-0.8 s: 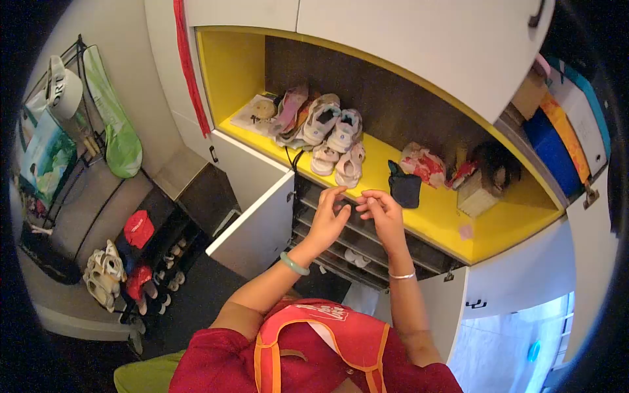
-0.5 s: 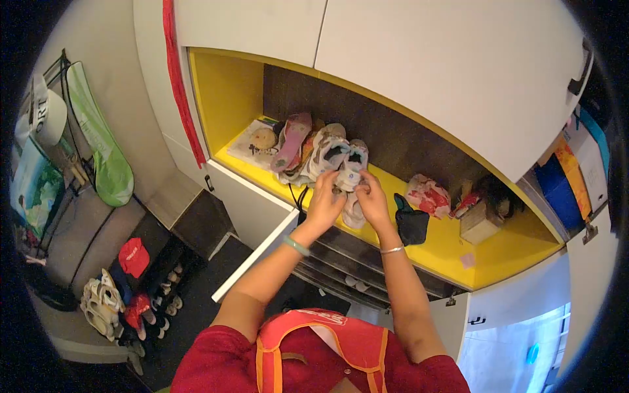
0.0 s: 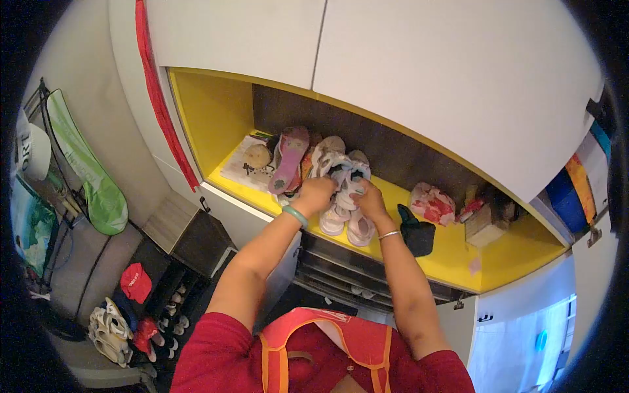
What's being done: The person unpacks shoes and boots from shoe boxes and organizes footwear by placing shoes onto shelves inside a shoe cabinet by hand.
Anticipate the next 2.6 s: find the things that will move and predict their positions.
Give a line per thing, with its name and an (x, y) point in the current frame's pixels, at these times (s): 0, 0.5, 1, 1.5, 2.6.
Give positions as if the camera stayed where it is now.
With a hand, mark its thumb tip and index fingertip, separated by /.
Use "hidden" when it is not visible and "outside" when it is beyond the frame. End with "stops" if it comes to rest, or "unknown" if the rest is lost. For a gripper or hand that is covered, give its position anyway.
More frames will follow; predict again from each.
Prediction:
white sneaker: (326, 162) (380, 211) (402, 268) (408, 279) (439, 259)
white sneaker: (353, 179) (420, 219) (434, 273) (442, 284) (459, 272)
left hand: (327, 194)/(328, 190) (370, 266)/(384, 255) (389, 312)/(402, 302) (393, 324)/(405, 314) (434, 295)/(437, 291)
right hand: (351, 198)/(357, 184) (413, 272)/(414, 263) (427, 314)/(431, 308) (434, 328)/(435, 321) (456, 278)/(461, 280)

